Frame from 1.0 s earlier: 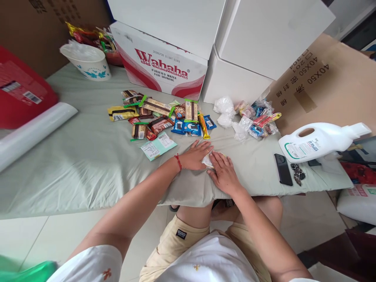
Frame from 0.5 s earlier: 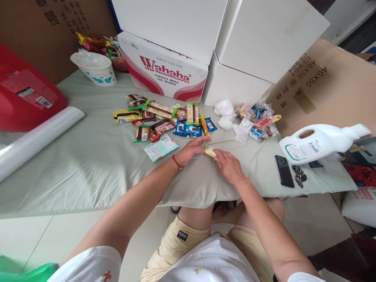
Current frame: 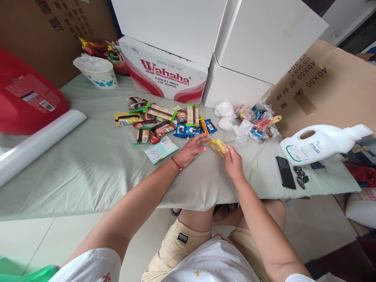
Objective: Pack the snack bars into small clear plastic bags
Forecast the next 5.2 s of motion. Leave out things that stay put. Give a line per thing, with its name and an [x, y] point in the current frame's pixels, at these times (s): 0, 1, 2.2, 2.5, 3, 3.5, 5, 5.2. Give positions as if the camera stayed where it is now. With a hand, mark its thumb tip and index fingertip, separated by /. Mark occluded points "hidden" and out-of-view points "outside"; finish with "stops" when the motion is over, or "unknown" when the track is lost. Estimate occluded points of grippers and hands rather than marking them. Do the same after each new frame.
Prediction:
yellow snack packet with white back: [218, 146] [216, 159] [265, 116] stops
white paper cup with blue pattern: [99, 73] [99, 73] [99, 73] [99, 73] [96, 69] [167, 112] [212, 106] [212, 106]
crumpled clear plastic bag: [242, 132] [242, 132] [242, 132] [242, 132] [242, 132] [242, 132] [234, 121] [229, 116]
left hand: [208, 149]/[209, 135] [215, 157]/[210, 147] [210, 153]/[212, 158] [116, 104]/[118, 101] [111, 86]/[99, 76] [164, 121]/[165, 125] [133, 101]/[134, 101] [105, 97]/[102, 96]
right hand: [226, 148]/[221, 145] [223, 162]/[222, 161] [249, 161]/[246, 161] [249, 162]/[247, 162] [248, 163]/[247, 163] [248, 162]/[247, 162] [228, 130]/[233, 122] [239, 139]/[240, 136]

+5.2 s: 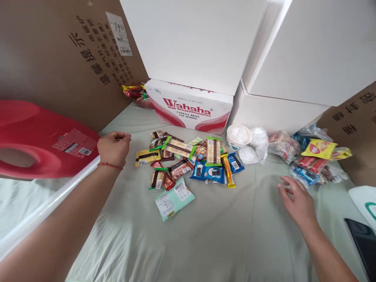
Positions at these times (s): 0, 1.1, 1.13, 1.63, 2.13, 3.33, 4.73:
translucent pink plastic bowl: [143, 100] [136, 116] [136, 117] [173, 105] [195, 122] outside [343, 216]
left hand: [131, 137]/[130, 136] [144, 126]/[140, 127] [143, 127]/[139, 128] [154, 137]/[138, 128] [165, 139]/[165, 141] [271, 218]/[265, 215] [299, 170]/[300, 170]
right hand: [278, 184]/[279, 177] [273, 194]/[271, 192] [273, 194]/[271, 192] [275, 194]/[271, 191] [278, 194]/[272, 192] outside [334, 246]/[334, 245]

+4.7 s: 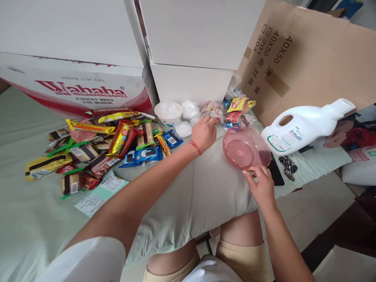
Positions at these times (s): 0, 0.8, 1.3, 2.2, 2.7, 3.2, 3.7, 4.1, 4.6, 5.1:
yellow snack packet with white back: [237, 104] [237, 104] [237, 104] [237, 104] [237, 104] [226, 123] [221, 123] stops
white paper cup with blue pattern: [169, 114] [169, 114] [169, 114] [169, 114] [169, 114] [169, 114] [169, 114] [169, 114] [165, 111] [172, 92]
translucent pink plastic bowl: [246, 149] [250, 150] [247, 130] [248, 111] [243, 108] stops
red snack bars in clear bag: [234, 117] [218, 126] [207, 140] [208, 140] [208, 140] [210, 136] [208, 139] [203, 133] hidden hidden
blue snack in clear bag: [231, 133] [231, 133] [231, 133] [231, 133] [231, 133] [231, 133] [231, 133] [198, 136] [191, 139] [191, 139]
left hand: [216, 127]/[220, 127] [211, 141]/[220, 141] [205, 153]/[212, 154] [205, 152]/[211, 153] [205, 153]/[212, 154] [194, 148]/[204, 139] [183, 168]/[189, 167] [185, 166]/[187, 165] [182, 161]/[182, 158] [182, 159]/[182, 157]
right hand: [245, 171]/[247, 171] [251, 176]/[253, 175] [243, 146]/[245, 147] [245, 125]/[247, 124] [243, 120]/[248, 111] [220, 129]/[226, 118] [212, 129]/[217, 119] [199, 138]/[200, 129] [174, 114]/[173, 115] [179, 103]/[186, 100]

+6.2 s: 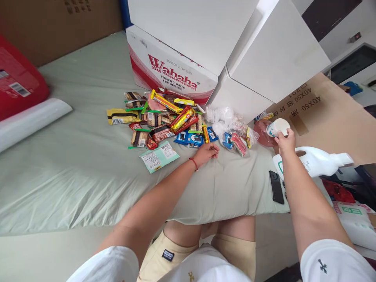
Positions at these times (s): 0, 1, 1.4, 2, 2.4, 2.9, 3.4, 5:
white paper cup with blue pattern: hidden [268, 133] [269, 135] [278, 111] hidden hidden hidden hidden
translucent pink plastic bowl: [265, 133] [265, 133] [266, 136] [273, 113] [275, 110] stops
left hand: [217, 153]/[219, 151] [213, 157]/[215, 156] [213, 156]/[215, 156] [212, 158]/[215, 157] [212, 158]/[215, 158] [212, 159]/[213, 159] [212, 159]/[215, 159] [213, 158]/[216, 157]

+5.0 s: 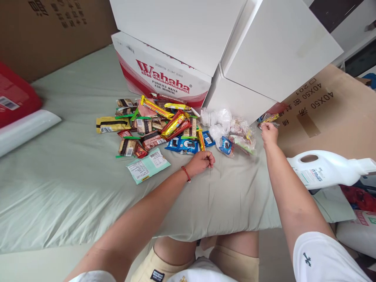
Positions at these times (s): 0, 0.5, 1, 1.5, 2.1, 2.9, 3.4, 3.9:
yellow snack packet with white back: [249, 136] [249, 136] [251, 139] [223, 168] [226, 177] [232, 176] [240, 155] [255, 153]
left hand: [208, 165]/[211, 164] [208, 165]/[212, 164] [208, 165]/[211, 164] [221, 169]/[225, 155] [223, 183]/[228, 168] [223, 166]/[225, 162] [223, 169]/[219, 165] [222, 173]/[221, 170]
right hand: [261, 125]/[260, 124] [256, 139]/[257, 135] [251, 145]/[253, 140] [225, 175]/[222, 167] [221, 174]/[222, 172] [230, 179]/[229, 165] [232, 154]/[234, 150] [253, 154]/[254, 152]

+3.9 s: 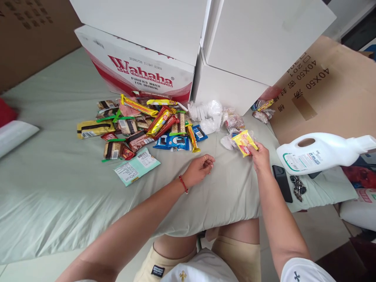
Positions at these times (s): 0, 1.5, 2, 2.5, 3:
yellow snack packet with white back: [245, 143] [256, 136] [261, 136] stops
blue snack in clear bag: hidden [246, 131] [250, 132] [255, 134] [262, 136]
pale wafer snacks in clear bag: [236, 135] [263, 131] hidden hidden hidden
reddish-brown snacks in clear bag: [233, 121] [233, 121] [232, 115] [244, 122] [253, 124]
small wad of clear plastic bags: [227, 143] [209, 152] stops
left hand: [216, 167]/[215, 164] [203, 159]/[207, 161] stops
right hand: [248, 145]/[249, 143] [257, 138]/[258, 135] [237, 118]/[235, 109] [239, 121]/[238, 122] [239, 138]/[238, 132]

